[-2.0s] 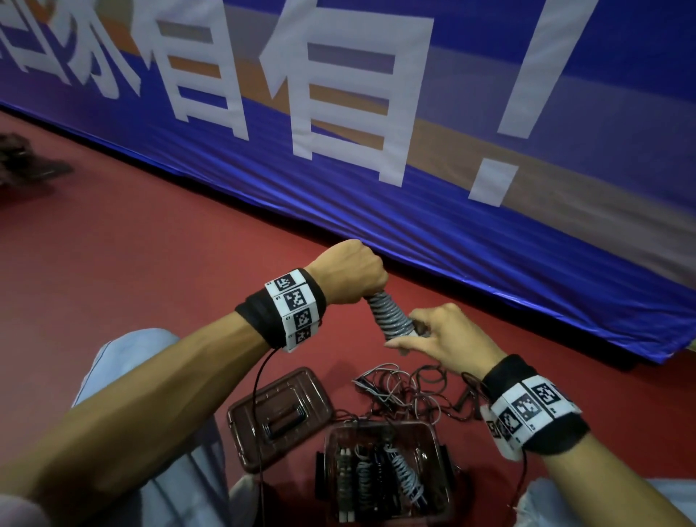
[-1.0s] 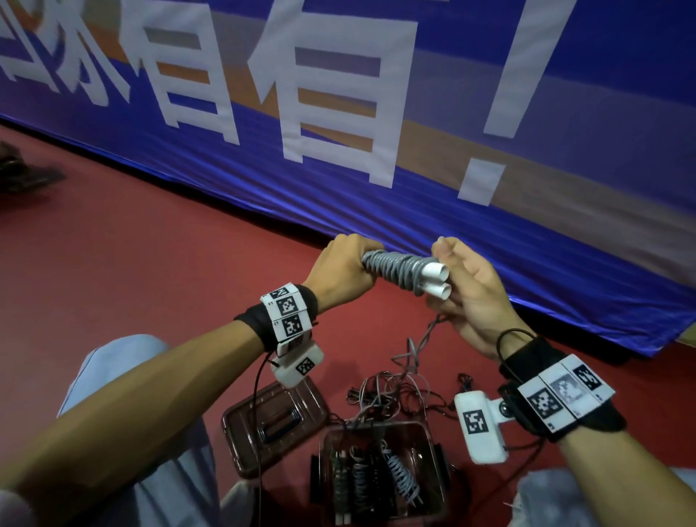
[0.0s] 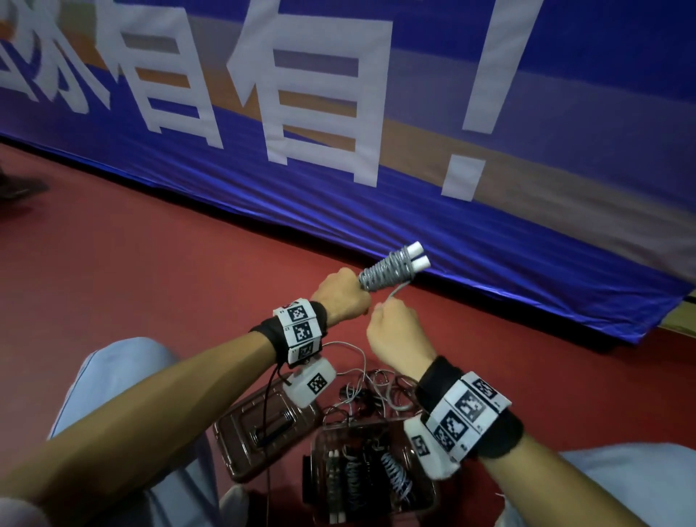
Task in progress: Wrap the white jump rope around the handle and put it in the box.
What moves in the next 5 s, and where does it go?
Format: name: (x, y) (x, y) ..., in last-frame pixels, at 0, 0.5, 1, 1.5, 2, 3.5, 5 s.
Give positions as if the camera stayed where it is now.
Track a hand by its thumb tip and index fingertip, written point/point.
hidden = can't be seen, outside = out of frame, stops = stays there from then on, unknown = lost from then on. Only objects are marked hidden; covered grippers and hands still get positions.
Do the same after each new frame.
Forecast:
white-handled jump rope with grey cord: (388, 271) (392, 362) (415, 305) (372, 255) (357, 244) (441, 282) (419, 291)
left hand: (365, 301)/(360, 302) (353, 343)/(350, 342) (373, 302)/(367, 317) (351, 285)/(343, 298) (349, 283)/(350, 289) (407, 286)/(425, 270) (396, 272)/(402, 266)
right hand: (380, 311)/(377, 330) (370, 356)/(407, 336) (378, 257)/(380, 284) (361, 289)/(363, 288) (332, 329)/(342, 294) (464, 234)/(440, 264) (416, 253)/(417, 281)

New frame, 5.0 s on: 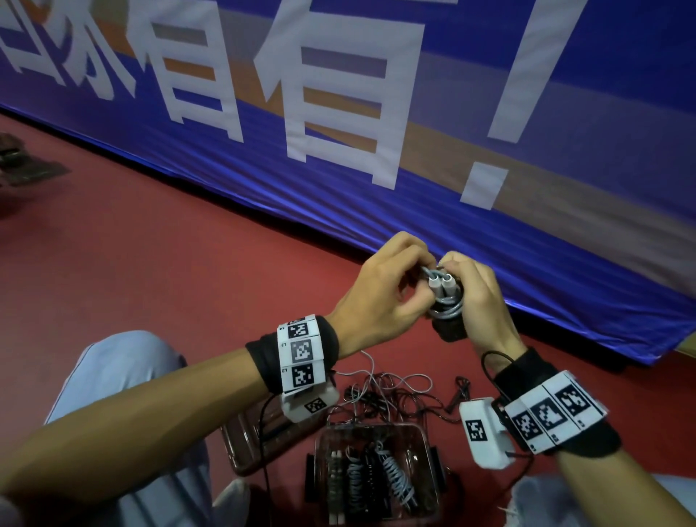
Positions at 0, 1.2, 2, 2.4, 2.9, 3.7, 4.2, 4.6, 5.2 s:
white-handled jump rope with grey cord: (445, 299) (431, 295) (436, 314) (442, 330) (425, 330) (413, 304) (411, 304) (437, 321) (436, 321)
left hand: (423, 277)/(430, 272) (416, 264)/(409, 259) (427, 289)/(422, 286) (421, 288)/(429, 298) (424, 286)/(401, 294) (413, 287)/(392, 303) (416, 288)/(378, 301) (419, 277)/(418, 282) (412, 277)/(412, 292)
right hand: (443, 260)/(442, 288) (446, 247)/(449, 279) (457, 249)/(444, 291) (431, 259)/(425, 286) (434, 256)/(397, 285) (393, 307)/(400, 273) (395, 308)/(419, 303) (407, 313)/(413, 299) (413, 317)/(419, 309)

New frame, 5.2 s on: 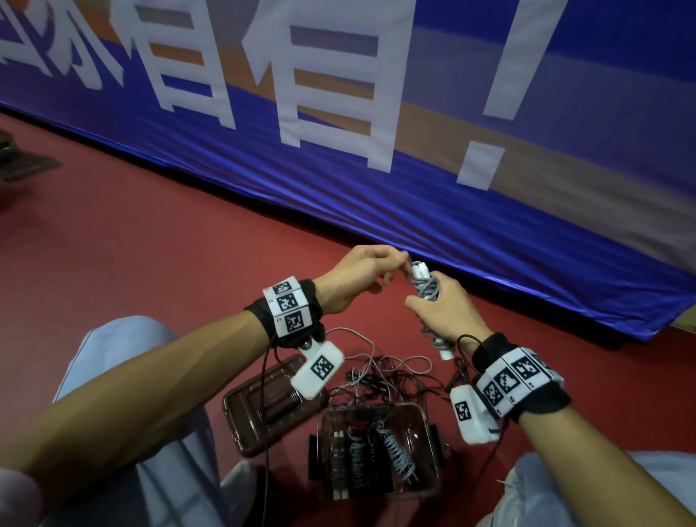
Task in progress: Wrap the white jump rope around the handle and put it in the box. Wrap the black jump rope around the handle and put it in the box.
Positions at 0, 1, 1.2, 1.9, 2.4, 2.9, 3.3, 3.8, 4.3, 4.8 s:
white-handled jump rope with grey cord: (430, 299) (392, 369) (368, 429) (341, 456) (339, 463) stops
black jump rope: (376, 385) (376, 385) (376, 385) (376, 385) (385, 378) (404, 312) (432, 311) (396, 287) (443, 276) (465, 266)
left hand: (406, 257)/(407, 272) (380, 328)/(380, 334) (366, 392)/(354, 393) (343, 403)/(348, 389) (365, 366)/(367, 365) (427, 194)/(433, 203) (443, 290)/(434, 289) (405, 210)/(387, 228) (329, 203)/(319, 205) (384, 274)/(364, 280)
right hand: (408, 297)/(414, 289) (371, 384)/(378, 373) (351, 443)/(361, 431) (344, 441)/(349, 451) (367, 402)/(365, 394) (425, 249)/(407, 272) (485, 206)/(464, 238) (374, 305)/(375, 299) (441, 246)/(424, 270) (451, 238)/(441, 258)

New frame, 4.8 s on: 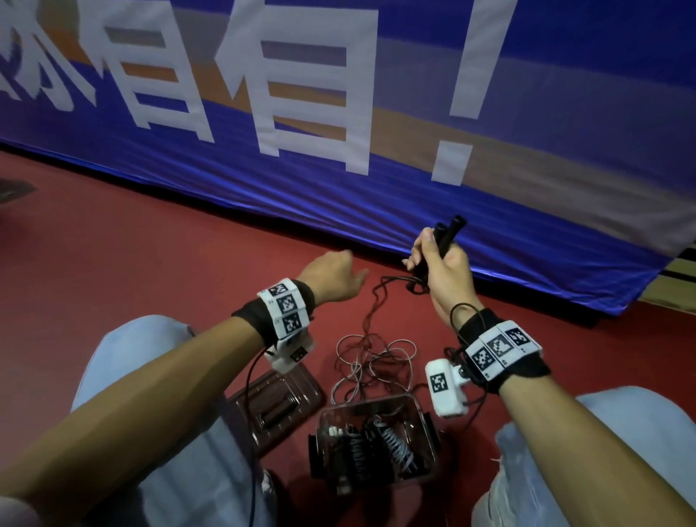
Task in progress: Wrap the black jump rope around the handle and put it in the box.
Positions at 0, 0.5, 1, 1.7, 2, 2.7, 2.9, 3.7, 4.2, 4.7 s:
black jump rope: (435, 252) (451, 253) (433, 259) (450, 261) (452, 266) (448, 276) (442, 283) (388, 259) (414, 239) (430, 234)
left hand: (367, 269)/(348, 277) (414, 319)/(386, 332) (401, 300)/(408, 276) (406, 310)/(384, 307) (417, 300)/(423, 306) (426, 288)/(415, 322) (428, 280)/(406, 313) (379, 220)/(352, 241) (377, 234)/(384, 268) (393, 281)/(396, 277)
right hand: (424, 230)/(417, 249) (465, 226)/(454, 240) (430, 237)/(423, 242) (442, 241)/(448, 242) (487, 229)/(450, 266) (473, 228)/(465, 262) (463, 253)/(462, 256) (372, 270)/(397, 296) (400, 233)/(388, 257) (412, 230)/(410, 270)

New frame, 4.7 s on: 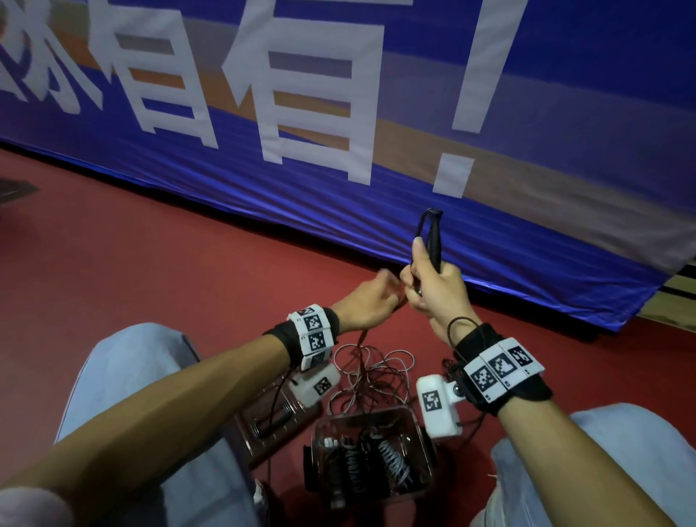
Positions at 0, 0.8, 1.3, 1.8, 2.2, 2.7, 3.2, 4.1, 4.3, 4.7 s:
black jump rope: (433, 248) (384, 296) (388, 271) (389, 291) (387, 297) (385, 338) (408, 284) (390, 327) (401, 340) (393, 320)
left hand: (394, 293)/(397, 288) (381, 268)/(360, 273) (373, 255)/(351, 270) (366, 280)/(354, 288) (359, 294)/(350, 295) (356, 327)/(349, 329) (384, 273)/(376, 277) (382, 341)/(370, 336) (392, 342)/(367, 331) (381, 304)/(366, 289)
right hand: (414, 242)/(411, 282) (369, 286)/(393, 314) (434, 245)/(412, 296) (423, 276)/(406, 309) (430, 277)/(381, 304) (379, 321)/(417, 324) (400, 256)/(399, 284) (376, 336)/(399, 325) (377, 335)/(413, 324) (376, 299)/(374, 325)

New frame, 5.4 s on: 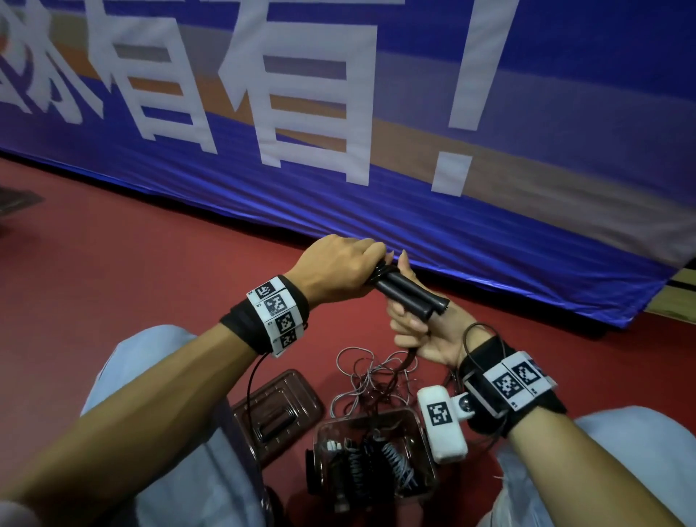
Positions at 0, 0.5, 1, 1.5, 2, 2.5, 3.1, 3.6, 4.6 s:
black jump rope: (402, 290) (397, 270) (388, 303) (393, 297) (386, 308) (389, 320) (403, 294) (393, 277) (381, 321)
left hand: (387, 255)/(370, 261) (380, 274)/(369, 272) (383, 308)/(366, 307) (388, 299)/(364, 298) (382, 303)/(364, 290) (376, 297)/(360, 288) (392, 294)/(368, 282) (390, 287)/(365, 290) (375, 327)/(351, 302)
right hand: (407, 263)/(399, 309) (388, 281)/(381, 307) (386, 308)/(397, 330) (381, 303)/(411, 314) (369, 319)/(385, 322) (377, 300)/(381, 331) (408, 266)/(405, 314) (391, 299)/(389, 320) (367, 332)/(373, 329)

